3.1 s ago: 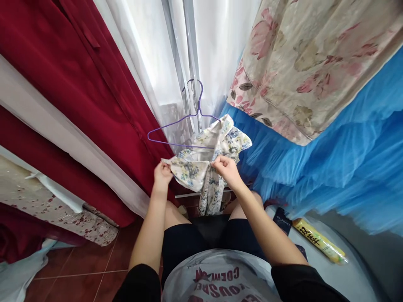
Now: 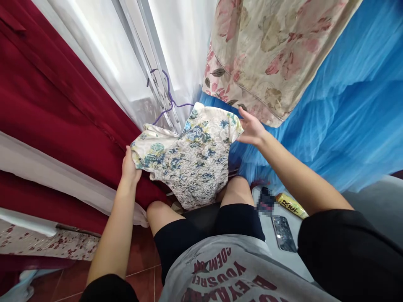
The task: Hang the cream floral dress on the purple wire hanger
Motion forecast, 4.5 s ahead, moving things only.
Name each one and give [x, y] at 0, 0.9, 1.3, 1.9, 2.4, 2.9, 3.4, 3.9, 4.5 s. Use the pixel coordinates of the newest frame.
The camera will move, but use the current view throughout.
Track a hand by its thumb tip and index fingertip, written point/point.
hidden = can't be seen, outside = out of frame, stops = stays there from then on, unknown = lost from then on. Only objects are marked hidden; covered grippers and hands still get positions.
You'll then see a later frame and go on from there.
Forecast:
cream floral dress: [191, 157] hidden hidden [173, 169] [174, 168] [175, 162] [172, 162] [170, 159] [199, 178]
purple wire hanger: [174, 114] hidden hidden [157, 123] [146, 116] stops
right hand: [231, 109]/[222, 116] outside/[179, 243] [225, 208]/[217, 195] [197, 188]/[198, 193] [193, 181]/[199, 190] [184, 170]/[189, 178] [161, 127]/[164, 135] [170, 151]/[177, 155] [184, 177]/[184, 168]

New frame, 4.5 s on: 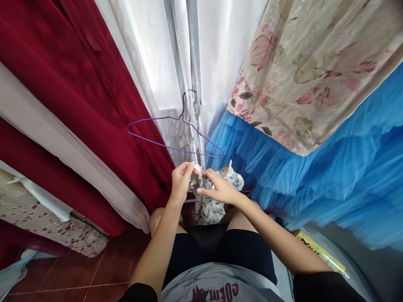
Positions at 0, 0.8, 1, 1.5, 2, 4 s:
cream floral dress: [215, 195] [240, 195] [235, 176] [192, 171] [196, 164] [190, 163]
purple wire hanger: [179, 131] [179, 131] [179, 131] [179, 131] [179, 131] [195, 120]
left hand: [193, 163]/[195, 170] [222, 219]/[217, 218] [201, 190]/[192, 198] [170, 180]/[167, 188] [147, 156]/[150, 153] unknown
right hand: [200, 190]/[201, 181] [254, 179]/[245, 171] [244, 146]/[246, 140] [202, 131]/[204, 135] [209, 132]/[210, 134] [232, 151]/[228, 123]

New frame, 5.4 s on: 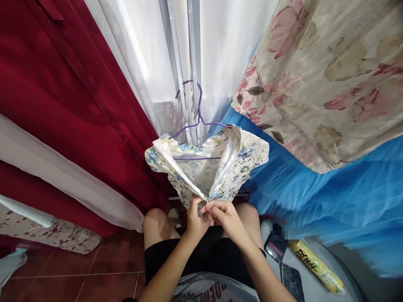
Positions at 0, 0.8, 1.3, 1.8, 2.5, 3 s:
cream floral dress: [205, 169] [197, 174] [198, 173] [209, 170] [221, 214] [196, 194]
left hand: [208, 207]/[206, 204] [198, 196]/[200, 195] [176, 135]/[180, 138] unknown
right hand: [206, 206]/[200, 215] [200, 146]/[192, 154] [202, 156]/[202, 168] [218, 184]/[215, 192] [231, 198]/[210, 208] [223, 173]/[214, 161]

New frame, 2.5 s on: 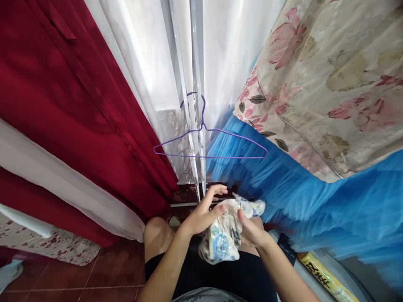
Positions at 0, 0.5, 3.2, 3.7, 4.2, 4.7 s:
cream floral dress: [227, 226] [200, 204] hidden hidden [180, 190] [186, 183]
purple wire hanger: [206, 140] [206, 140] hidden hidden [189, 149] [187, 146]
left hand: [226, 205]/[231, 197] [162, 192]/[161, 193] unknown
right hand: [237, 210]/[215, 219] [228, 182]/[218, 170] [229, 286]/[206, 243] [216, 259]/[206, 249] [198, 207]/[200, 213] [198, 212]/[200, 225]

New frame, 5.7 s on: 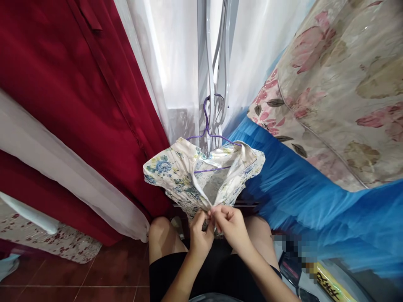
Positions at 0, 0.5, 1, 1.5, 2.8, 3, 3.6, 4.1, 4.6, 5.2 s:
cream floral dress: [203, 178] [202, 183] [208, 189] [214, 177] [256, 237] [273, 237] [243, 189] [214, 190] [211, 178] [214, 189]
left hand: [212, 218]/[212, 224] [215, 214]/[213, 214] [199, 155]/[200, 157] [157, 164]/[160, 166] [251, 258]/[261, 236] [256, 263]/[255, 243] [219, 213]/[203, 217] [161, 191]/[163, 193] [158, 140]/[165, 135] [173, 137]/[169, 147]
right hand: [211, 205]/[211, 217] [214, 159]/[211, 169] [208, 171]/[211, 182] [213, 200]/[218, 213] [252, 228]/[251, 233] [297, 268]/[280, 252] [262, 151]/[252, 143] [241, 155]/[230, 149] [247, 162]/[232, 156] [265, 184]/[252, 178]

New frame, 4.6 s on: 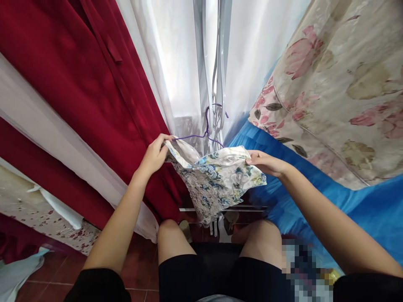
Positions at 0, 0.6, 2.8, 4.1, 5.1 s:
cream floral dress: [214, 178] [217, 187] [223, 197] [218, 182] [216, 179]
purple wire hanger: [205, 143] [209, 144] [224, 151] [226, 146] [226, 146]
left hand: [167, 145]/[172, 140] [179, 141]/[176, 150] [195, 226]/[192, 220] [234, 225]/[237, 228] [153, 158]/[157, 165]
right hand: [246, 163]/[233, 158] [265, 183]/[254, 178] [295, 172]/[296, 170] [232, 152]/[231, 163] [231, 181]/[232, 193]

